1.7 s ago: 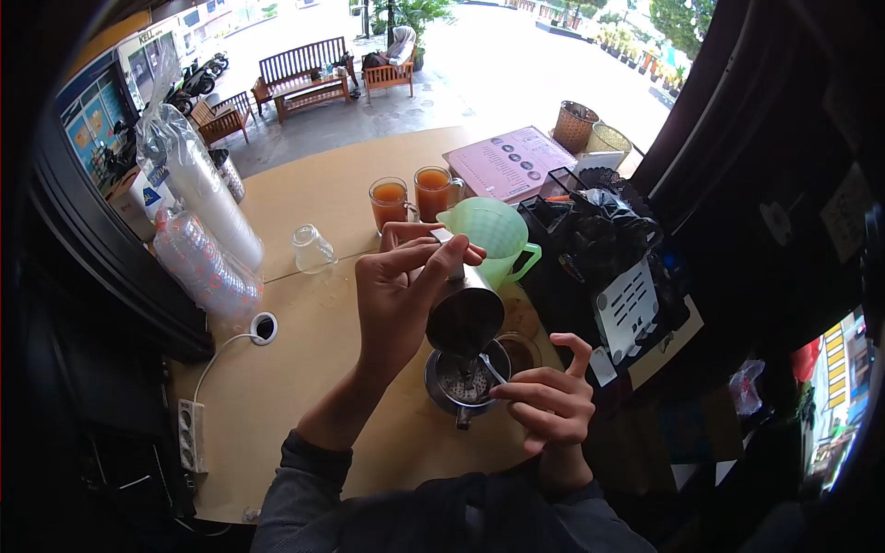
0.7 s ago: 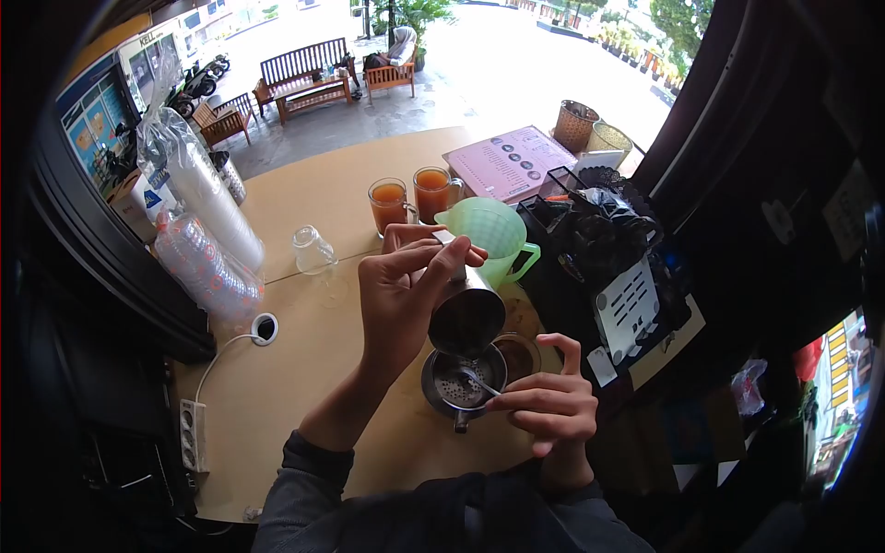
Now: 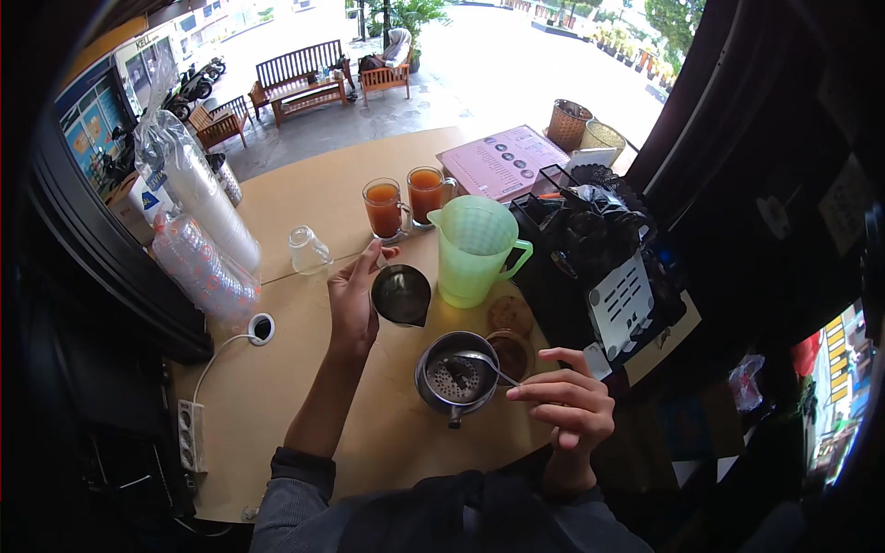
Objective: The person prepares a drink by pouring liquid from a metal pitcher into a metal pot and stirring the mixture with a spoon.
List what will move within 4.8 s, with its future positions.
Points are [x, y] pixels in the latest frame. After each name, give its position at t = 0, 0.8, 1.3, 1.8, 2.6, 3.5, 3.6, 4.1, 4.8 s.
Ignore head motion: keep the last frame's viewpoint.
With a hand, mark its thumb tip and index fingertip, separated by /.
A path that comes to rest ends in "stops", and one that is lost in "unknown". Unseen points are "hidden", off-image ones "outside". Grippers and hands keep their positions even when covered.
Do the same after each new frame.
small steel pitcher: [401, 293] [399, 328] [408, 328] stops
metal spoon: [498, 372] [499, 376] [494, 386] [555, 390] [540, 367] [541, 354] [539, 353] [527, 336] [521, 335]
left hand: [369, 243]/[386, 250] [383, 295]/[394, 305] [396, 339]/[385, 310] [463, 409]/[449, 333] [458, 397]/[436, 340] unknown
right hand: [567, 454]/[533, 411] [536, 451]/[526, 411] [547, 453]/[529, 417] [622, 442]/[596, 418] [550, 361]/[551, 362] [549, 343]/[552, 344] [548, 340]/[549, 346] [537, 318]/[537, 327] [533, 316]/[535, 325]

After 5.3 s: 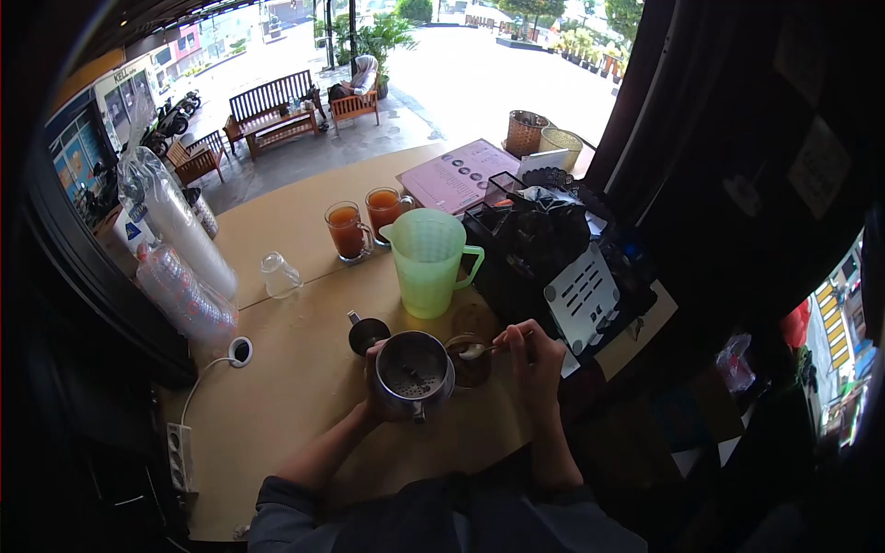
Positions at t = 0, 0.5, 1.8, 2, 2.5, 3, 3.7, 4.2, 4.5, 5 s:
small steel pitcher: [368, 335] [368, 335] [368, 335] [368, 335] [368, 335] [372, 340] [360, 320] [354, 301] [368, 309] [378, 316]
metal spoon: [491, 347] [481, 344] [429, 360] [428, 367] [427, 357] [419, 369] [422, 346] [424, 351] [418, 360] [421, 357]
left hand: [401, 359]/[400, 347] [436, 400]/[398, 348] [435, 406]/[399, 343] [440, 402]/[400, 343] [377, 404]/[360, 324] [346, 319]/[365, 318] [333, 290]/[353, 293] [322, 252]/[350, 262] [338, 254]/[367, 269] [346, 261]/[375, 276]
right hand: [509, 326]/[507, 338] [496, 326]/[497, 335] [465, 394]/[467, 377] [447, 405]/[456, 387] [444, 389]/[448, 373] [437, 402]/[448, 388] [442, 359]/[444, 361] [472, 350]/[464, 357] [484, 370]/[463, 357] [482, 359]/[455, 358]

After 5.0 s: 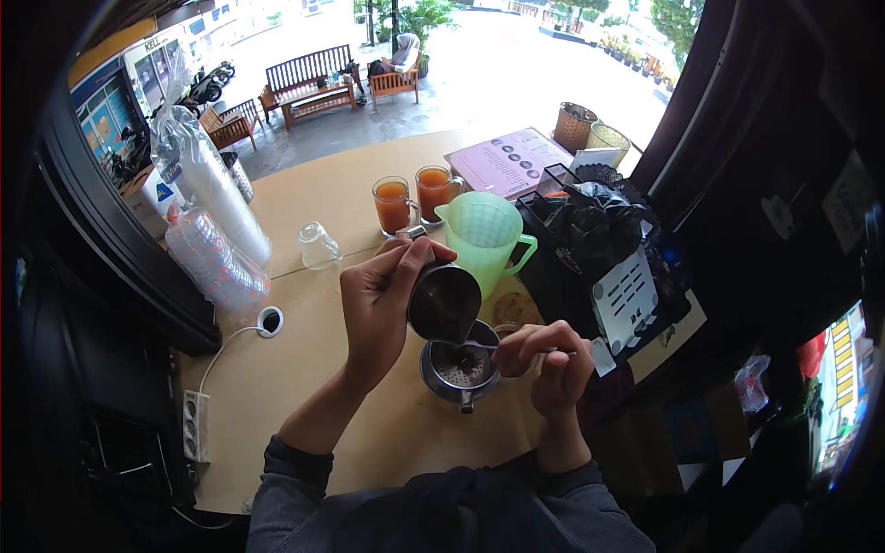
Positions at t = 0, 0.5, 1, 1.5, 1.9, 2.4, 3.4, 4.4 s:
left hand: [419, 240]/[444, 258] [433, 244]/[455, 261] [438, 244]/[457, 259] [434, 243]/[453, 259] [436, 245]/[453, 257] [435, 246]/[454, 259] [445, 244]/[463, 255] [437, 246]/[456, 259]
right hand: [556, 355]/[518, 349] [563, 381]/[526, 360] [572, 369]/[532, 364] [551, 374]/[517, 365] [563, 369]/[521, 363] [544, 373]/[511, 360] [572, 376]/[524, 366] [579, 376]/[528, 363]

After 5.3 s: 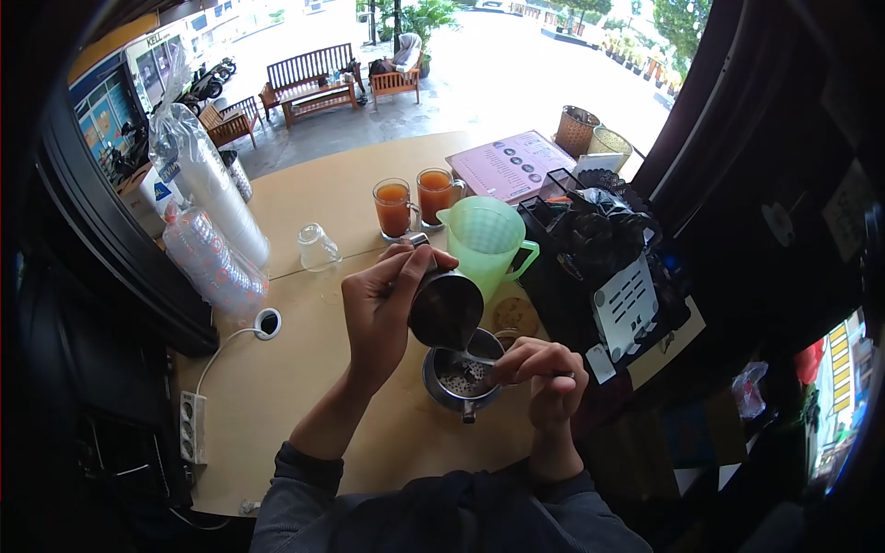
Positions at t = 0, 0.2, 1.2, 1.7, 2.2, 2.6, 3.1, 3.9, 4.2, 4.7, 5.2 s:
metal spoon: [487, 361] [485, 363] [498, 367] [487, 377] [499, 365] [487, 354] [495, 366] [494, 373] [494, 368] [506, 359] [506, 359]
left hand: [421, 248]/[446, 264] [422, 253]/[442, 267] [420, 256]/[440, 269] [423, 260]/[441, 273] [425, 261]/[441, 273] [429, 263]/[445, 270] [443, 255]/[455, 265] stops
right hand: [571, 384]/[515, 375] [581, 377]/[521, 372] [564, 435]/[520, 391] [566, 396]/[520, 383] [578, 370]/[528, 370] [571, 350]/[530, 362] [544, 406]/[523, 385] [525, 435]/[515, 398] [515, 425]/[511, 393] [557, 408]/[527, 386] [554, 410]/[529, 381]

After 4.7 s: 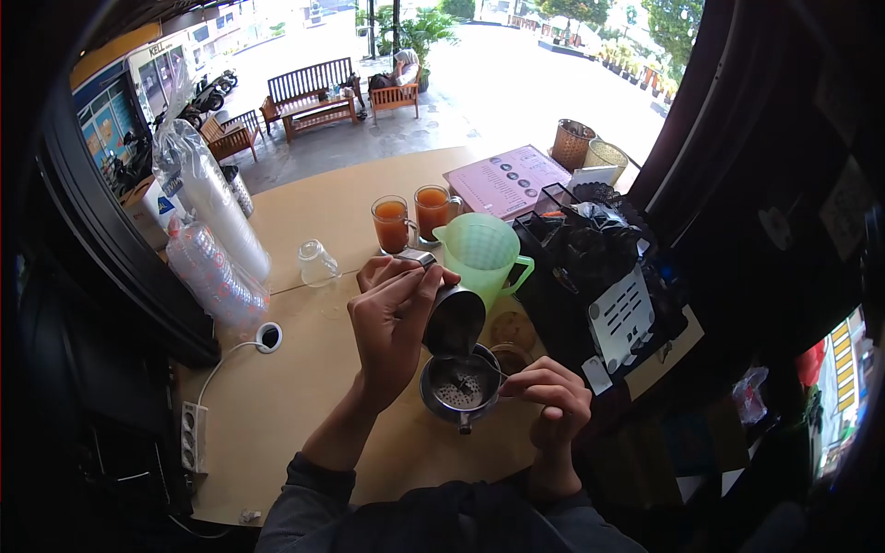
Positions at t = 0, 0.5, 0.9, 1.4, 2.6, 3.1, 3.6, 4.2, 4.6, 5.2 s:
small steel pitcher: [452, 319] [453, 320] [442, 321] [437, 328] [409, 315] [421, 330] stops
metal spoon: [498, 372] [498, 372] [484, 386] [489, 389] [485, 381] [485, 392] [478, 389] [496, 374] [495, 369] [549, 366]
left hand: [435, 272]/[446, 278] [439, 274]/[447, 278] [426, 270]/[437, 279] [417, 280]/[431, 291] [390, 272]/[410, 286] [405, 298]/[420, 308] [404, 298]/[420, 310] stops
right hand: [547, 418]/[519, 398] [544, 420]/[521, 393] [531, 444]/[508, 413] [558, 425]/[521, 409] [514, 452]/[509, 414] [511, 451]/[511, 421] [515, 440]/[504, 415] [562, 420]/[530, 402] [548, 429]/[523, 404] [581, 374]/[575, 371]

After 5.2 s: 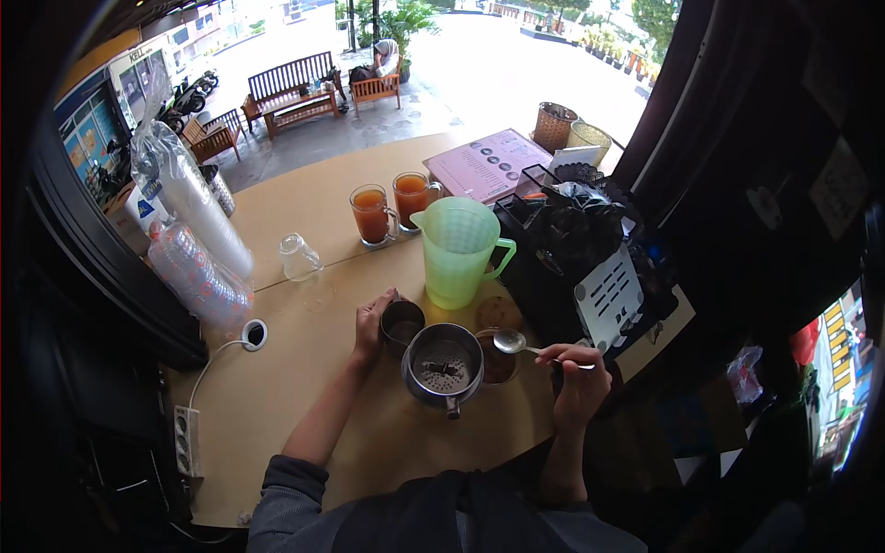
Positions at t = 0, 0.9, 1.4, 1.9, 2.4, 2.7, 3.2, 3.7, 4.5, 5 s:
small steel pitcher: [401, 324] [401, 323] [401, 324] [402, 324] [403, 325] [403, 325] [402, 325] [372, 303] [418, 306] [422, 308]
metal spoon: [534, 350] [509, 343] [511, 343] [548, 347] [488, 356] [472, 362] [471, 356] [464, 359] [473, 356] [479, 349]
left hand: [388, 290]/[403, 305] [387, 291]/[401, 308] [387, 292]/[403, 306] [387, 292]/[402, 307] [388, 294]/[401, 305] [387, 292]/[402, 305] [383, 292]/[399, 303] [333, 250]/[365, 267] [384, 248]/[409, 268] [396, 251]/[412, 269]
right hand: [567, 357]/[561, 355] [518, 335]/[518, 341] [529, 335]/[525, 340] [639, 370]/[604, 363] [557, 409]/[532, 384] [515, 413]/[502, 386] [518, 389]/[505, 371] [520, 385]/[505, 368] [524, 396]/[505, 374] [550, 369]/[517, 361]

